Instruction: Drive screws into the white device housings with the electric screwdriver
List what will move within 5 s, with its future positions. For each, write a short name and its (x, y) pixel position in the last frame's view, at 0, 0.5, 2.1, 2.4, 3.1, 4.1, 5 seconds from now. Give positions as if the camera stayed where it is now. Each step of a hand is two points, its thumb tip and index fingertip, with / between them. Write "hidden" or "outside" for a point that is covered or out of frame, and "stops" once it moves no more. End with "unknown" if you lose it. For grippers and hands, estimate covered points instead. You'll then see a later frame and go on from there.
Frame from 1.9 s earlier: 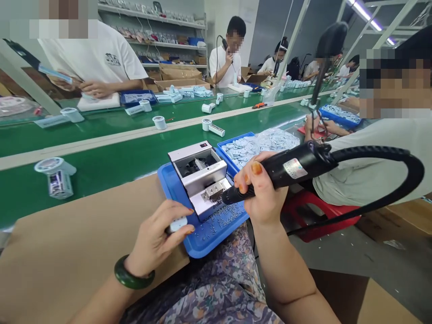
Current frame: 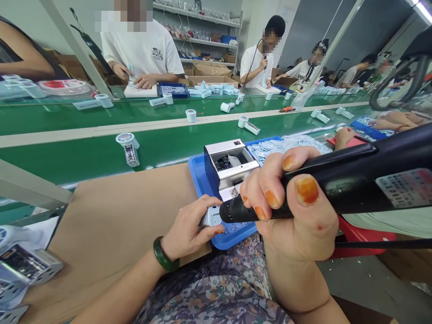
black electric screwdriver: hidden hidden (267, 150) (267, 150) (267, 150) (267, 177) (308, 174)
white handheld fan housing: hidden hidden hidden (140, 144) (186, 211) (195, 208) (192, 208)
small pale blue end cap: hidden hidden hidden (286, 173) (190, 207) (193, 200) (188, 199)

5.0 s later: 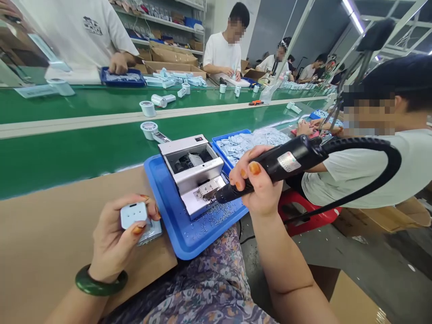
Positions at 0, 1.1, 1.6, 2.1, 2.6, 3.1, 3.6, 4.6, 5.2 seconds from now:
black electric screwdriver: (271, 167) (259, 168) (293, 163) (288, 162) (277, 157) (262, 162) (249, 168) (272, 165) (268, 169)
white handheld fan housing: (142, 225) (142, 226) (160, 228) (162, 229) (160, 227) (160, 225) (150, 216) (157, 221) (156, 222)
small pale blue end cap: (134, 215) (136, 216) (166, 224) (169, 225) (168, 223) (166, 221) (152, 212) (162, 217) (161, 219)
left hand: (141, 220)/(143, 201) (143, 221)/(145, 203) (175, 226)/(173, 211) (180, 230)/(178, 212) (176, 231)/(179, 210) (176, 225)/(176, 208) (162, 216)/(161, 200) (170, 220)/(171, 205) (172, 222)/(172, 208)
right hand: (246, 162)/(251, 160) (224, 162)/(235, 164) (254, 148)/(264, 155) (177, 156)/(224, 159) (121, 170)/(175, 174) (198, 146)/(226, 152) (215, 166)/(230, 166) (239, 162)/(251, 163) (238, 162)/(250, 161)

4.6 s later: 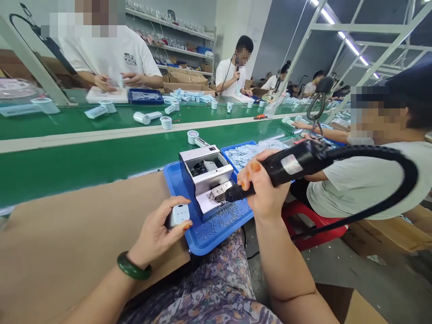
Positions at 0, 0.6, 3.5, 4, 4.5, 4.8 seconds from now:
black electric screwdriver: (277, 170) (273, 173) (249, 177) stops
right hand: (251, 163)/(260, 165) (250, 163)/(259, 164) (248, 169)/(250, 163) (259, 175)/(254, 169) unknown

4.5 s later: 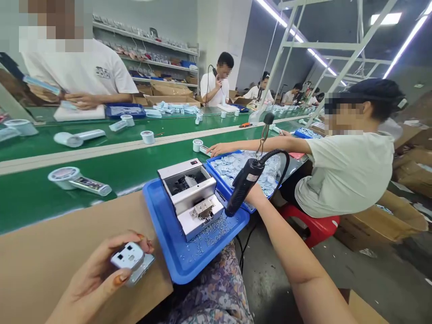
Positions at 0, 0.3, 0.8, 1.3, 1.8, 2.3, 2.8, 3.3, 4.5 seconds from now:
black electric screwdriver: (244, 185) (244, 185) (244, 185) (244, 185) (244, 185) (249, 189) (237, 182) (259, 182) (261, 179)
white handheld fan housing: (132, 262) (137, 257) (152, 252) (145, 254) (124, 260) (129, 261) (130, 258) (152, 256) (139, 248)
small pale blue end cap: hidden (244, 187) (163, 248) (155, 249) (122, 249) (125, 250) (126, 249) (159, 251) (143, 243)
left hand: (123, 261)/(137, 242) (130, 256)/(143, 238) (153, 263)/(167, 235) (145, 268)/(164, 233) (129, 252)/(136, 234) (127, 255)/(134, 236) (140, 252)/(139, 234) (162, 263)/(167, 240) (146, 249)/(153, 228)

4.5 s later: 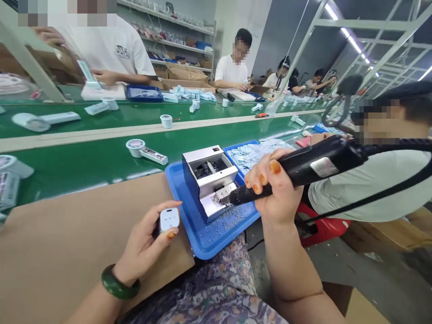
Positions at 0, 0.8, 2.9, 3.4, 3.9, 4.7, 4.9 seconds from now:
black electric screwdriver: (297, 170) (293, 174) (248, 167) stops
white handheld fan housing: hidden hidden hidden (86, 183) (149, 244) (159, 227) (162, 225)
small pale blue end cap: (169, 220) (178, 224) hidden hidden hidden hidden hidden
small pale blue end cap: hidden hidden hidden (281, 202) (149, 231) (157, 219) (160, 217)
left hand: (173, 225)/(177, 208) (183, 231)/(185, 214) unknown
right hand: (262, 161)/(267, 165) (259, 165)/(266, 172) (253, 169)/(253, 169) (278, 200)/(276, 196) (168, 226)/(149, 233) (182, 227)/(156, 224) (182, 224)/(159, 223)

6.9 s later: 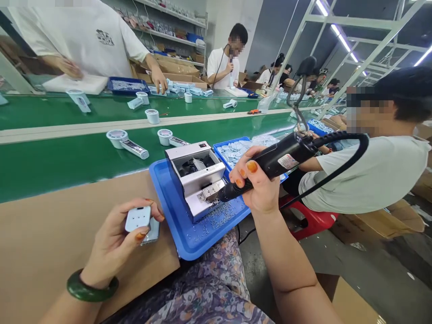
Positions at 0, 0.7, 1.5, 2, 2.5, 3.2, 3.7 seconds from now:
black electric screwdriver: (267, 167) (246, 172) hidden hidden hidden (235, 169) (248, 170)
white handheld fan housing: (144, 227) (145, 228) (165, 229) (164, 230) (156, 225) (147, 224) (147, 224)
small pale blue end cap: (138, 219) (140, 220) (172, 225) (171, 228) (160, 221) (146, 217) (147, 217)
left hand: (146, 223)/(149, 205) (147, 227)/(151, 207) (181, 235)/(182, 214) (179, 238)/(183, 214) (170, 228)/(173, 207) (154, 221)/(154, 205) (154, 221)/(155, 205)
right hand: (246, 162)/(249, 158) (227, 165)/(234, 169) (232, 161)/(239, 171) (159, 173)/(198, 181) (222, 165)/(229, 160) (212, 168)/(220, 175) (222, 163)/(229, 172)

